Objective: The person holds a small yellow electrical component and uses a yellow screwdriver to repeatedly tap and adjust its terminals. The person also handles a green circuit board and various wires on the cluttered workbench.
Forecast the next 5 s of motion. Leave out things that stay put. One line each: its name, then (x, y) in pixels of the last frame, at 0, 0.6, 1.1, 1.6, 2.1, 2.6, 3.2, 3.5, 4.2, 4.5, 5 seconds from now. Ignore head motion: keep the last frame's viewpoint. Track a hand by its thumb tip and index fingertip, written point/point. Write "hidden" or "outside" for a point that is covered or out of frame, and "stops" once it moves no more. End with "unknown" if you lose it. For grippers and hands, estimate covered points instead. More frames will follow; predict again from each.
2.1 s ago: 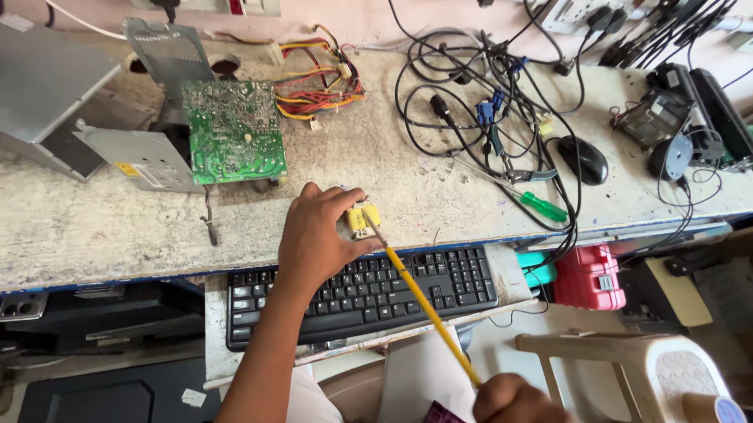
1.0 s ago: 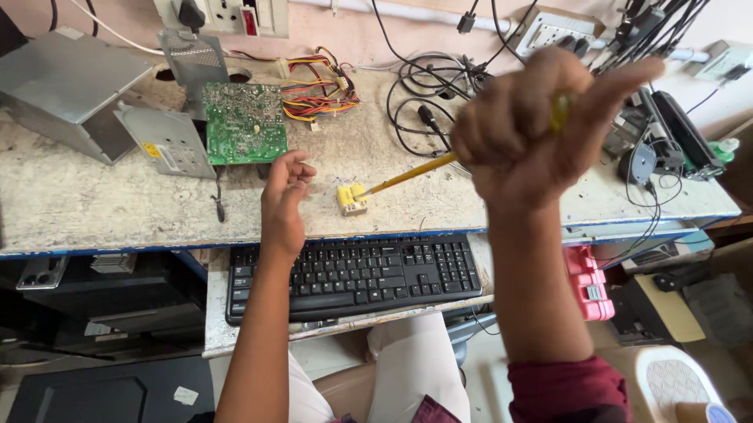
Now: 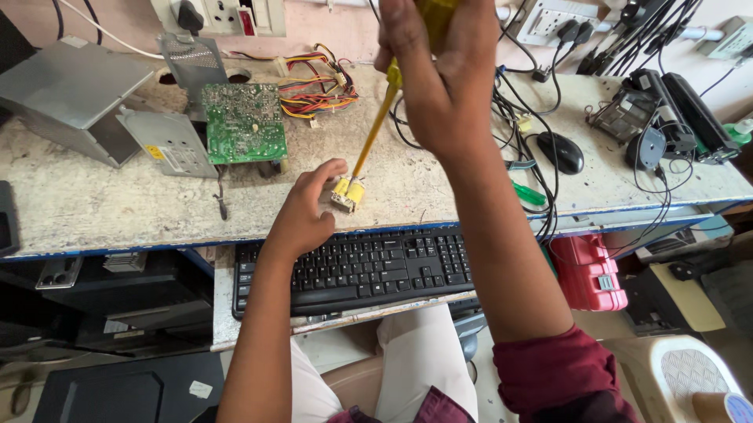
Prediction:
long yellow screwdriver: (384, 112) (460, 133) (436, 146) (438, 146) (439, 146) (439, 147) (438, 147) (434, 148) (435, 150) (434, 151) (442, 142)
left hand: (327, 215)/(343, 163) (345, 207)/(344, 172) (333, 177)/(331, 176) (354, 214)/(327, 160) (339, 219)/(337, 162) (339, 213)/(342, 171) (343, 190)/(344, 181) (335, 175)/(333, 178) (336, 199)/(333, 173) (333, 190)/(328, 168) (328, 181)/(324, 165)
right hand: (402, 4)/(412, 4) (535, 120)/(543, 136) (500, 127)/(510, 145) (505, 128)/(511, 146) (509, 129)/(513, 146) (510, 128)/(513, 146) (512, 128)/(514, 146) (512, 129)/(512, 146) (512, 130)/(511, 146) (512, 129)/(511, 146) (520, 132)/(518, 147)

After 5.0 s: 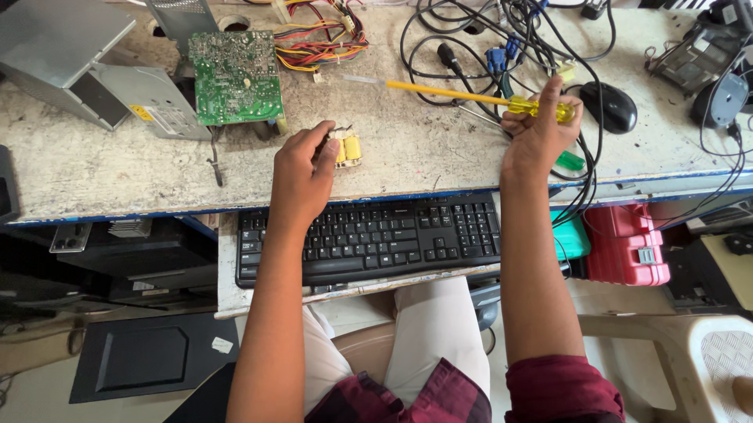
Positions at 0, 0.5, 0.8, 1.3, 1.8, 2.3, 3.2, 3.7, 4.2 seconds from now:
small yellow transformer: (346, 148) (358, 156) (370, 164) (372, 163) (373, 163) (367, 158) (365, 160) (365, 159) (359, 154)
long yellow screwdriver: (467, 96) (493, 88) (604, 155) (475, 213) (488, 215) (492, 231) (489, 231) (489, 237) (518, 188)
left hand: (336, 142)/(333, 125) (370, 179)/(348, 139) (379, 190)/(357, 148) (386, 189)/(362, 148) (386, 188)/(363, 148) (382, 183)/(357, 143) (378, 184)/(354, 142) (378, 184)/(355, 143) (391, 175)/(338, 148)
right hand: (560, 82)/(557, 101) (578, 98)/(579, 95) outside/(733, 112) (714, 365)/(591, 275) (727, 389)/(595, 283) (721, 391)/(595, 296) (709, 351)/(590, 292) (723, 364)/(594, 298) (653, 200)/(640, 197)

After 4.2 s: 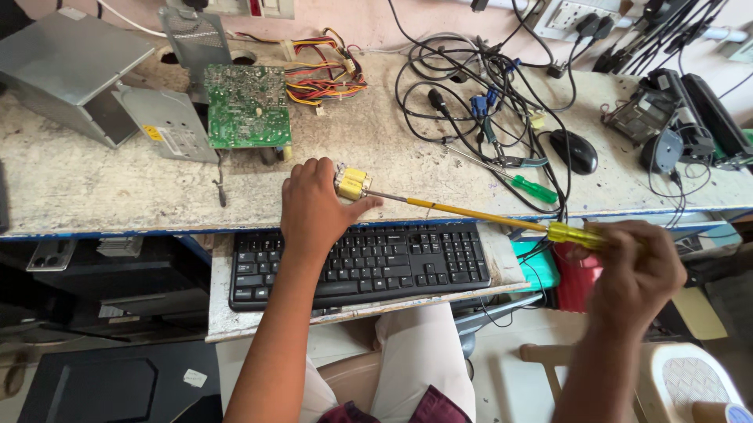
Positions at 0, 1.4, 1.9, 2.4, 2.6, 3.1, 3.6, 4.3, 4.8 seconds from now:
small yellow transformer: (352, 183) (348, 202) (347, 201) (348, 200) (349, 201) (347, 191) (344, 184) (345, 179) (346, 178)
long yellow screwdriver: (500, 220) (470, 256) (470, 254) (474, 240) (476, 239) (460, 267) (466, 266) (446, 260) (449, 253)
left hand: (382, 204)/(332, 176) (352, 229)/(359, 189) (351, 229)/(359, 189) (352, 228)/(358, 179) (352, 228)/(358, 177) (341, 216)/(343, 163) (339, 196)/(339, 166) (337, 167)/(310, 194) (344, 194)/(334, 158)
right hand: (617, 233)/(605, 230) (530, 277)/(504, 267) (534, 269)/(506, 266) (534, 263)/(514, 257) (535, 263)/(517, 255) (515, 297)/(500, 276) (513, 316)/(510, 287) (486, 305)/(485, 277) (486, 300)/(489, 270)

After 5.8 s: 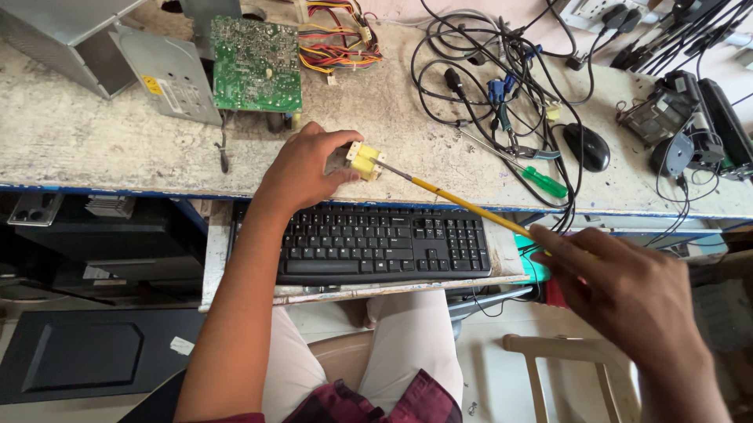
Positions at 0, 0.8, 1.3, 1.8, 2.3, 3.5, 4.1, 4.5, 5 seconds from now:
small yellow transformer: (365, 160) (364, 177) (367, 177) (369, 179) (365, 175) (350, 197) (350, 195) (356, 191) (357, 200)
long yellow screwdriver: (488, 215) (502, 224) (500, 172) (566, 107) (383, 252) (361, 251) (372, 160) (507, 77) (444, 62)
left hand: (356, 181)/(357, 137) (364, 213)/(365, 157) (369, 213)/(366, 156) (371, 213)/(366, 156) (363, 204)/(364, 158) (343, 226)/(352, 174) (350, 226)/(355, 175) (356, 227)/(361, 173) (356, 231)/(363, 179)
right hand: (548, 262)/(535, 229) (651, 297)/(570, 267) (507, 194)/(448, 165) (523, 136)/(470, 147) (367, 223)/(371, 221) (331, 312)/(351, 298) (388, 185)/(382, 190) (500, 101)/(465, 127) (447, 81)/(417, 119)

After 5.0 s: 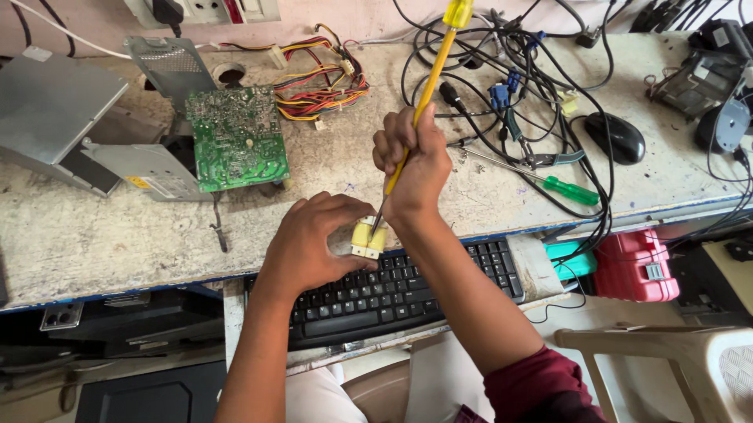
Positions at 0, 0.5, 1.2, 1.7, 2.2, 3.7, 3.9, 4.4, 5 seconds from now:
small yellow transformer: (368, 237) (370, 241) (369, 238) (371, 238) (368, 235) (350, 213) (354, 216) (365, 229) (368, 230)
long yellow screwdriver: (433, 82) (463, 84) (394, 71) (432, 75) (496, 95) (495, 99) (485, 97) (440, 64) (445, 47)
left hand: (373, 270)/(370, 215) (373, 270)/(372, 219) (373, 266)/(369, 212) (372, 268)/(370, 215) (367, 265)/(371, 214) (365, 218)/(348, 187) (377, 243)/(357, 192) (374, 259)/(356, 196) (375, 260)/(344, 211)
right hand: (440, 102)/(415, 146) (469, 94)/(436, 148) (414, 102)/(395, 155) (437, 115)/(413, 169) (498, 112)/(466, 160) (491, 123)/(461, 164) (485, 114)/(455, 155) (452, 80)/(425, 121) (446, 71)/(412, 104)

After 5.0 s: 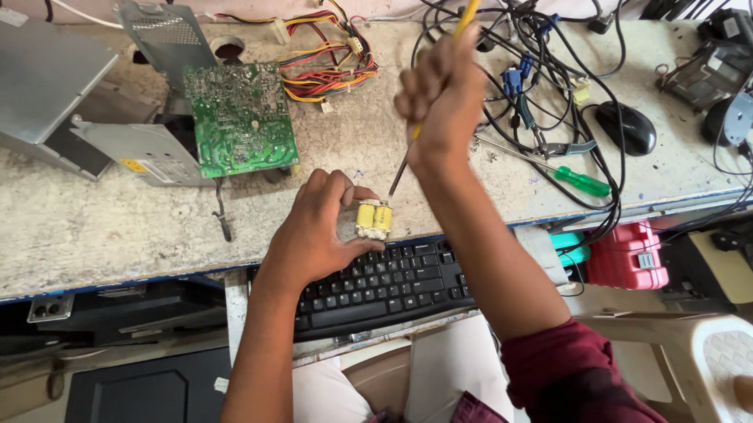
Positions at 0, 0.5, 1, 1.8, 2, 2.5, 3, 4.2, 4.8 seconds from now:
long yellow screwdriver: (461, 26) (443, 42) (495, 27) (463, 33) (493, 22) (437, 46) (414, 53) (421, 52) (283, 122)
left hand: (379, 249)/(348, 198) (377, 253)/(348, 204) (378, 252)/(355, 201) (377, 254)/(357, 207) (376, 255)/(352, 212) (377, 258)/(347, 216) (377, 259)/(349, 216) (378, 260)/(350, 216) (377, 262)/(363, 208)
right hand: (461, 52)/(423, 87) (453, 56)/(430, 104) (502, 41)/(470, 90) (482, 38)/(451, 91) (513, 22)/(472, 75) (446, 72)/(420, 128) (426, 88)/(408, 146) (433, 68)/(416, 124) (345, 156)/(361, 193)

